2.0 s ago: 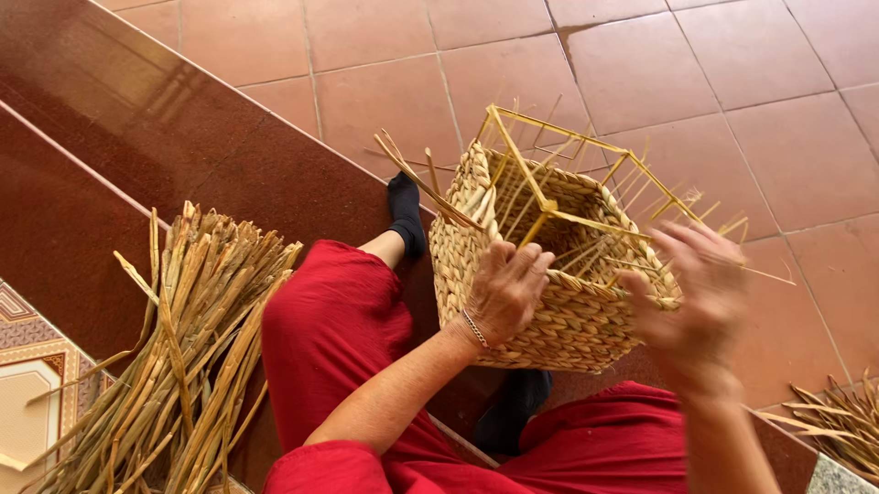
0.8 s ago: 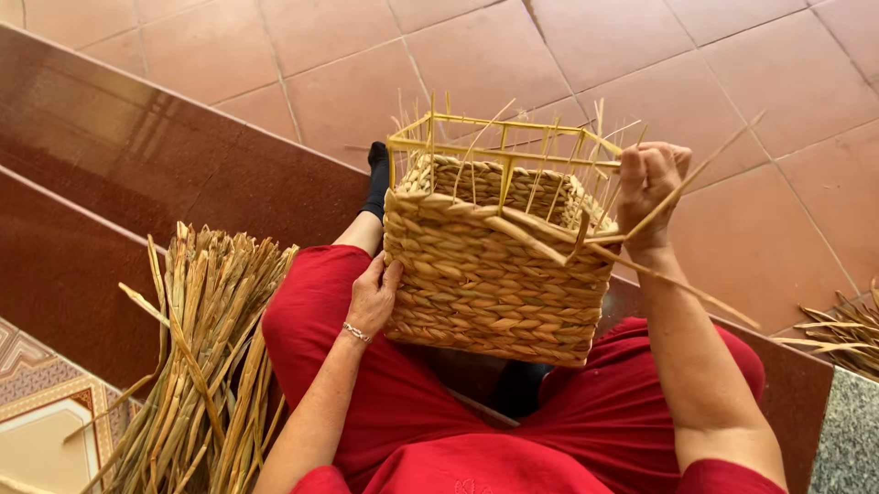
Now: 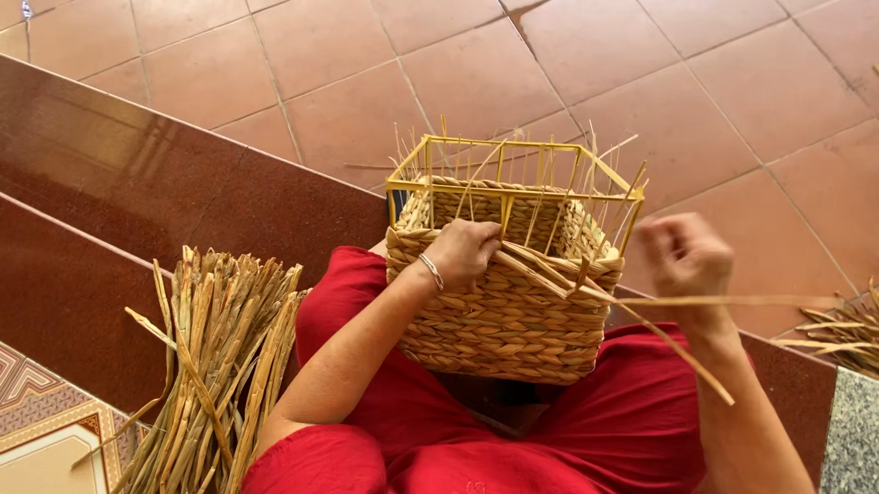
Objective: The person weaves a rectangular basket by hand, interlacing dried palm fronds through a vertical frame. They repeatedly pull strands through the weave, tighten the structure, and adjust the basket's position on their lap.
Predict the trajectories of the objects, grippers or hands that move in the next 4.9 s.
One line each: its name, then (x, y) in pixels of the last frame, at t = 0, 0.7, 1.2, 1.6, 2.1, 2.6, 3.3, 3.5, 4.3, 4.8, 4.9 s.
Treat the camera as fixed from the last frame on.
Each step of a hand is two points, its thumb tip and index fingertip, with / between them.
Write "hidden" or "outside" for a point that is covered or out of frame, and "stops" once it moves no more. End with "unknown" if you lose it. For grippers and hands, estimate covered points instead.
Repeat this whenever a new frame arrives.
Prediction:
woven basket with yellow frame: (505, 268) (506, 265) (504, 266) (506, 266) (508, 263) (508, 263) (508, 273) (544, 268) (522, 256) (528, 255) (518, 258)
dried palm strand: hidden hidden hidden hidden hidden hidden hidden hidden (333, 323) (757, 357) (712, 330)
left hand: (495, 241)/(497, 234) (512, 235)/(496, 244) (509, 238)/(491, 239) (516, 231)/(521, 224) (502, 268)/(529, 237) (521, 245)/(525, 232) (501, 249)/(486, 204) (312, 262)/(310, 259) (339, 327)/(336, 318) (526, 250)/(527, 221) (531, 240)/(536, 218)
right hand: (624, 233)/(636, 229) (563, 290)/(553, 279) (613, 300)/(626, 300) (557, 296)/(565, 279) (573, 267)/(574, 259) (576, 253)/(580, 245) (621, 285)/(639, 298) (642, 304)/(653, 310) (505, 340)/(500, 323) outside/(850, 267) (802, 224)/(778, 239)

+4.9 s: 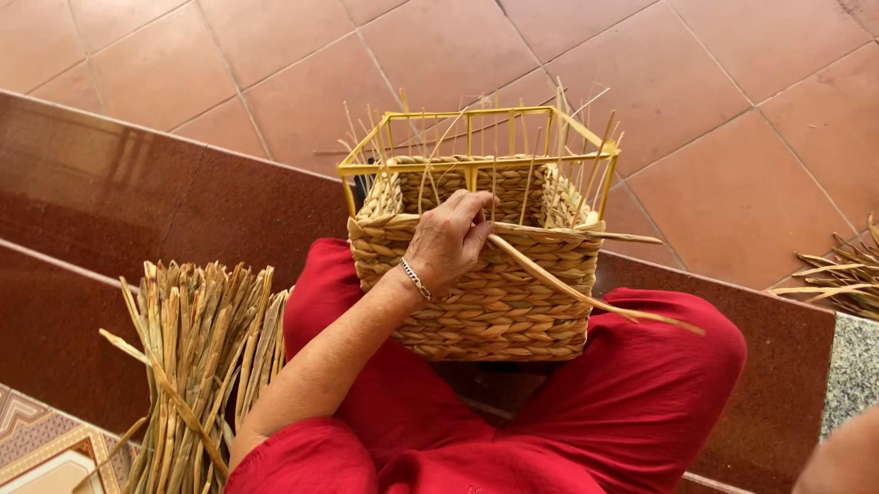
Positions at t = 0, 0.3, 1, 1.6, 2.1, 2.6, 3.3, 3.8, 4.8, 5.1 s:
dried palm strand: (673, 297) (599, 259) (554, 238) (553, 274) (550, 277) (555, 277) (659, 216) (617, 216) hidden hidden
left hand: (487, 224)/(489, 200) (485, 252)/(481, 250) (493, 201)/(495, 180) (514, 267)/(518, 237) (506, 239)/(503, 238) (517, 207)/(526, 183) (537, 259)/(534, 237) (524, 237)/(526, 225) (543, 245)/(571, 211) (570, 250)/(559, 233)
right hand: (753, 175)/(732, 192) (534, 249)/(548, 245) (520, 279)/(536, 255) (571, 225)/(569, 211) (548, 232)/(569, 231) (628, 264)/(644, 259) (572, 209)/(589, 210) (550, 231)/(572, 223) (599, 239)/(587, 218) (590, 226)/(597, 221)

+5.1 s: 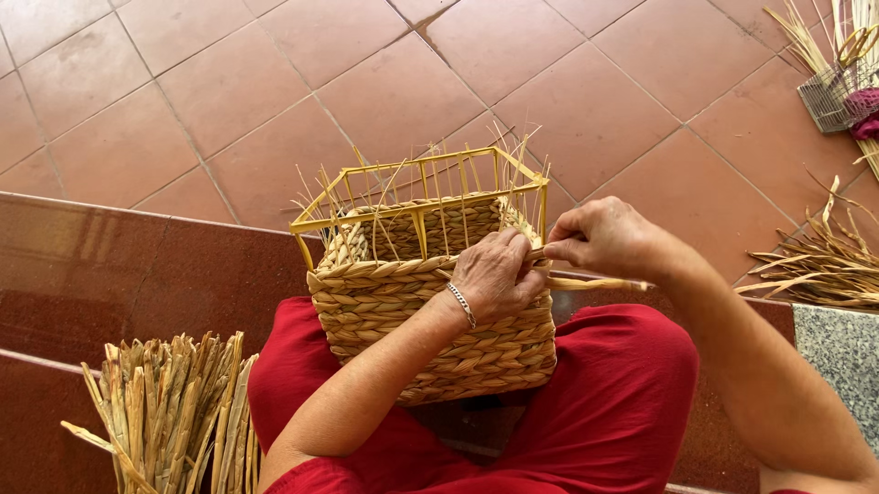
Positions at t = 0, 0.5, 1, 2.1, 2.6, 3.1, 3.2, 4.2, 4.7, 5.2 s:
woven basket with yellow frame: (430, 283) (435, 284) (442, 283) (471, 310) (497, 272) (475, 267) (483, 263) (494, 265) (494, 265) (483, 268)
dried palm strand: hidden hidden hidden hidden hidden (228, 356) (288, 345) (536, 351) (585, 334) (643, 305)
left hand: (535, 275)/(522, 259) (506, 275)/(509, 266) (452, 232)/(439, 208) (358, 277)/(361, 262) (240, 389)/(214, 383) (215, 361)/(209, 347) (263, 358)/(263, 341) (617, 292)/(610, 321) (571, 364)/(565, 382) (554, 236)/(558, 205)
right hand: (550, 250)/(557, 245) (535, 253)/(559, 246) (547, 246)/(555, 248) (590, 291)/(590, 293) (627, 257)/(626, 260) (593, 238)/(597, 237) (604, 236)/(616, 224) (676, 251)/(641, 257) (787, 205)/(766, 203) outside

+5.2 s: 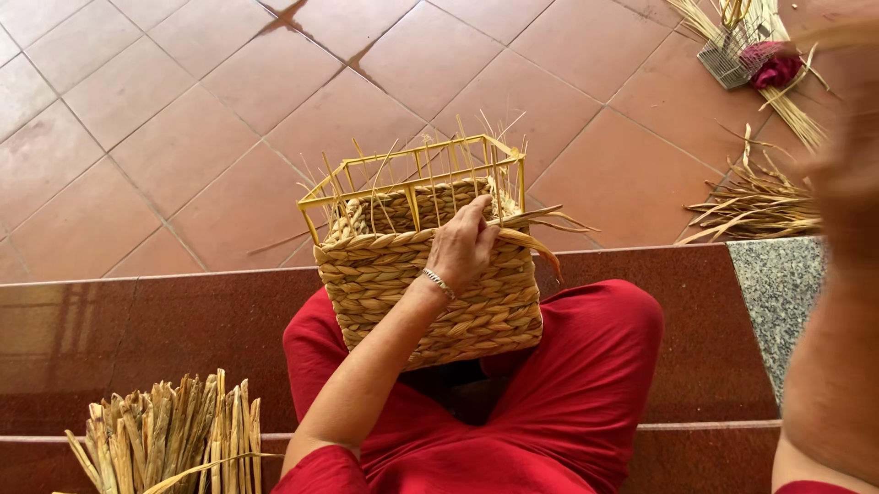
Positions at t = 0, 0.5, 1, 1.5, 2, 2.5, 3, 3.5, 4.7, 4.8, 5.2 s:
woven basket with yellow frame: (426, 258) (436, 246) (430, 254) (426, 257) (426, 266) (426, 269) (428, 273) (421, 273) (427, 268) (422, 269) (475, 262)
dried palm strand: (578, 272) (625, 229) (633, 224) (639, 223) (647, 227) (639, 264) (584, 277) (553, 268) (561, 246) (568, 246) (533, 216)
left hand: (494, 227)/(492, 200) (497, 245)/(494, 242) (500, 211)/(494, 208) (515, 237)/(512, 219) (507, 215)/(496, 203) (512, 227)/(511, 229) (512, 239)/(506, 243) (523, 232)/(503, 231) (523, 215)/(506, 228) (520, 214)/(507, 226) (399, 217)/(401, 229)
right hand: (819, 77)/(811, 85) (517, 225)/(531, 221) (523, 225)/(539, 215) (565, 244)/(568, 239) (537, 192)/(535, 185) (523, 195)/(517, 188) (552, 201)/(538, 216) (594, 210)/(582, 217) (531, 223)/(535, 237) (550, 223)/(549, 233) (555, 223)/(563, 215)

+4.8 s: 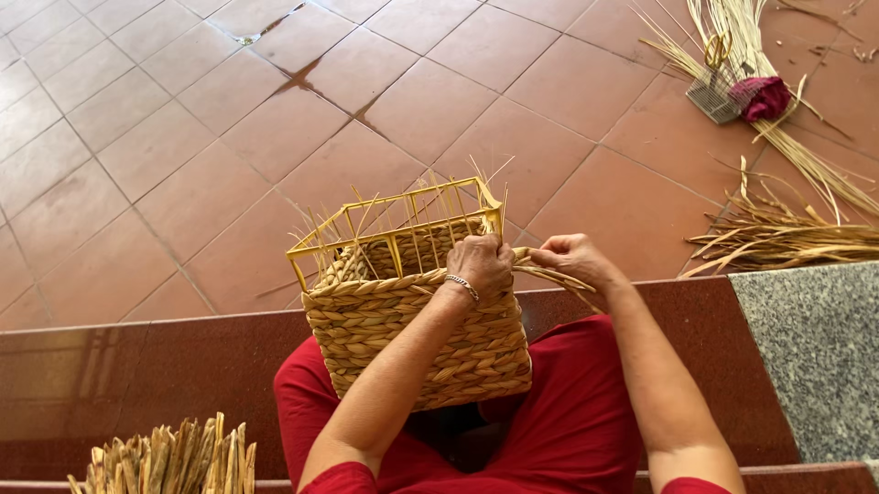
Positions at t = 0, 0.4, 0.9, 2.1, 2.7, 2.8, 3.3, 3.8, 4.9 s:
woven basket with yellow frame: (409, 302) (463, 292) (435, 315) (434, 312) (451, 300) (446, 297) (452, 301) (434, 311) (439, 329)
dried palm strand: (556, 274) (517, 247) (476, 299) (490, 262) (488, 305) (491, 301) (477, 302) (475, 307) (484, 277)
left hand: (507, 245)/(496, 257) (389, 252)/(391, 264) (339, 303)/(331, 293) (370, 295)/(369, 280) (384, 284)/(372, 272) (391, 286)/(373, 266) (381, 296)/(366, 277) (364, 310)/(357, 310) (385, 309)/(390, 274)
right hand: (538, 253)/(539, 262) (540, 253)/(548, 245) (481, 300)/(496, 293) (413, 262)/(423, 259) (402, 301)/(420, 299) (400, 303)/(420, 299) (394, 329)/(393, 318) (390, 312)/(398, 302) (395, 288)/(389, 278)

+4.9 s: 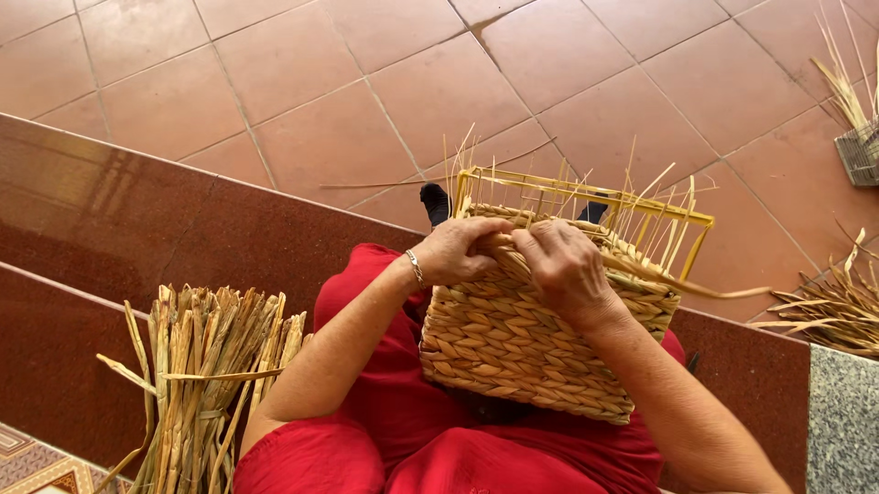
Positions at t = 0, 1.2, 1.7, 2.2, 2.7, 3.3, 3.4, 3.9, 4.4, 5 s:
dried palm strand: (625, 268) (628, 245) (613, 278) (609, 297) (644, 255) (638, 292) (631, 310) (646, 285) (610, 327) (593, 331)
left hand: (490, 260)/(508, 226) (495, 245)/(498, 227) (493, 230)/(485, 228) (504, 222)/(503, 226) (519, 246)/(521, 235) (512, 223)/(506, 226) (513, 218)/(510, 217) (520, 231)/(529, 229) (543, 250)/(538, 238) (512, 241)/(534, 214)
right hand: (517, 244)/(517, 232) (519, 242)/(528, 244) (508, 245)/(531, 252) (529, 271)/(534, 257) (552, 220)/(557, 219) (538, 250)/(557, 247) (544, 254)/(558, 249) (587, 256)/(603, 255) (586, 238)/(592, 251) (592, 229)/(588, 245)

